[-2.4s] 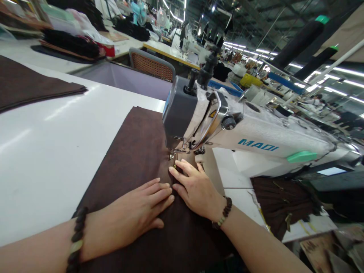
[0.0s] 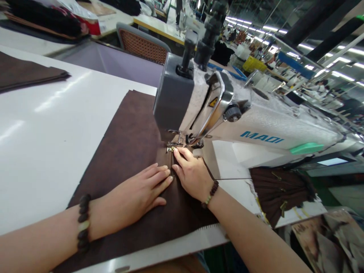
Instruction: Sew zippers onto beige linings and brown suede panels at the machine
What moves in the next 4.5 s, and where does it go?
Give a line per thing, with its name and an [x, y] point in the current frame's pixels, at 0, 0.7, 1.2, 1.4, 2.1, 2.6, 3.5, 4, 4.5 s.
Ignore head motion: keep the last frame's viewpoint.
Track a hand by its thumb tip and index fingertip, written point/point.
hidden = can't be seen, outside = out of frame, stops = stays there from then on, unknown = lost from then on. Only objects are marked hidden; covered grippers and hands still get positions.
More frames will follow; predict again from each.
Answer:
brown suede panel with zipper: [145, 173] [145, 164] [143, 162] [143, 162] [146, 162] [146, 162] [145, 161] [148, 154] [148, 154]
left hand: [169, 197]/[173, 180] [167, 194]/[173, 175] [164, 197]/[172, 175] [165, 198]/[172, 176] [169, 202]/[171, 174] [169, 199]/[171, 175] [167, 199]/[176, 175] [167, 187]/[172, 170] [166, 183]/[171, 171]
right hand: [174, 165]/[173, 150] [176, 157]/[172, 149] [171, 162]/[173, 148] [172, 161]/[172, 148] [174, 159]/[171, 149] [174, 159]/[172, 149] [175, 159]/[171, 150] [174, 153]/[173, 154] [178, 154]/[172, 153]

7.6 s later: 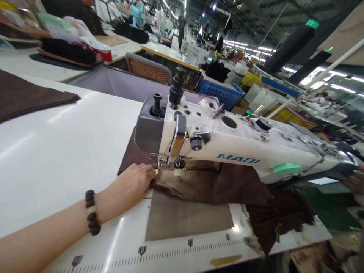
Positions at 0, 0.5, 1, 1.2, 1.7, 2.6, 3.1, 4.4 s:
brown suede panel with zipper: [192, 178] [191, 181] [195, 171] [195, 174] [191, 173] [178, 174] [185, 193] [174, 187]
beige lining piece: [188, 217] [188, 217] [190, 221] [189, 226] [185, 231] hidden hidden hidden
left hand: [148, 182]/[155, 181] [146, 188]/[158, 189] [153, 167]/[162, 169] [153, 163]/[159, 166] [156, 182]/[157, 176] [154, 178]/[151, 183] [152, 193]/[147, 198] [158, 203]/[153, 177]

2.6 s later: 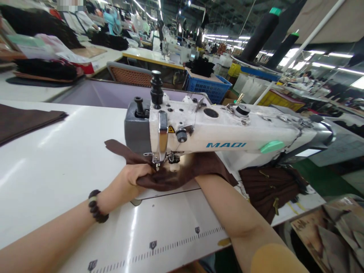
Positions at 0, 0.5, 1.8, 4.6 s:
brown suede panel with zipper: [176, 171] [185, 186] [175, 183] [175, 178]
left hand: [154, 177]/[152, 183] [154, 191]/[151, 197] [162, 200]/[154, 177] [163, 192]/[158, 170]

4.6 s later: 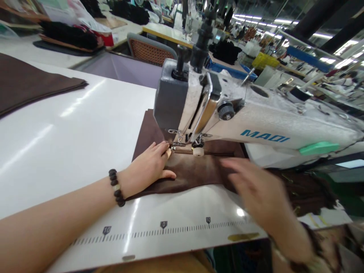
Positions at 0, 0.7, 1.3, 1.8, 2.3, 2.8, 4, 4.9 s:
brown suede panel with zipper: [188, 163] [190, 164] [191, 164] [191, 163] [190, 161] [190, 160] [173, 197] [174, 193]
left hand: [175, 175]/[171, 152] [175, 176]/[170, 151] [175, 177]/[169, 155] [176, 174]/[172, 153] [174, 172]/[172, 152] [169, 161]/[169, 148] [168, 182]/[174, 159] [168, 186]/[175, 159]

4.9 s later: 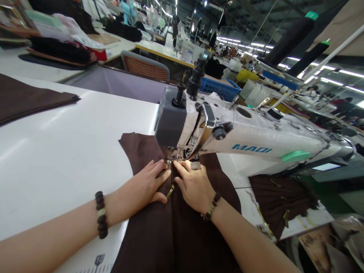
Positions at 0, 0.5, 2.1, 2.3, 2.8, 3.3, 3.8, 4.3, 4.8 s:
brown suede panel with zipper: [172, 209] [173, 208] [180, 246] [198, 266] [187, 229] [195, 237] [179, 230] [183, 255] [177, 239]
left hand: [166, 201]/[172, 172] [166, 201]/[171, 172] outside outside outside/[181, 271] outside outside [140, 235]/[151, 228] [156, 266]/[169, 230]
right hand: [176, 178]/[173, 163] [178, 174]/[176, 164] outside outside/[186, 269] outside outside/[200, 255] outside/[177, 266] outside [183, 208]/[175, 188]

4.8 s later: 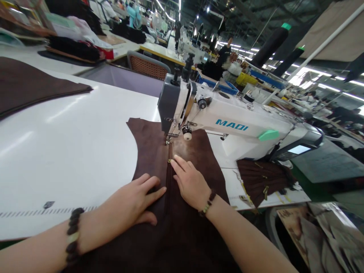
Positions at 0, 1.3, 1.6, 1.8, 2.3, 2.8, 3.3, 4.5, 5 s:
brown suede panel with zipper: [171, 197] [170, 181] [170, 176] [169, 173] [169, 171] [169, 170] [166, 163] [167, 155] [167, 154]
left hand: [154, 216]/[165, 191] [162, 195]/[171, 179] [161, 187]/[167, 171] [161, 182]/[167, 165] [162, 189]/[166, 174] [165, 189]/[168, 177] [165, 176]/[169, 165] [166, 164]/[167, 156] [167, 166]/[168, 154]
right hand: [177, 174]/[171, 161] [170, 164]/[171, 151] [170, 157]/[170, 146] [170, 151]/[170, 142] [174, 172]/[171, 157] [177, 173]/[169, 160] [176, 162]/[169, 152] [175, 159]/[168, 153] [174, 157]/[168, 151]

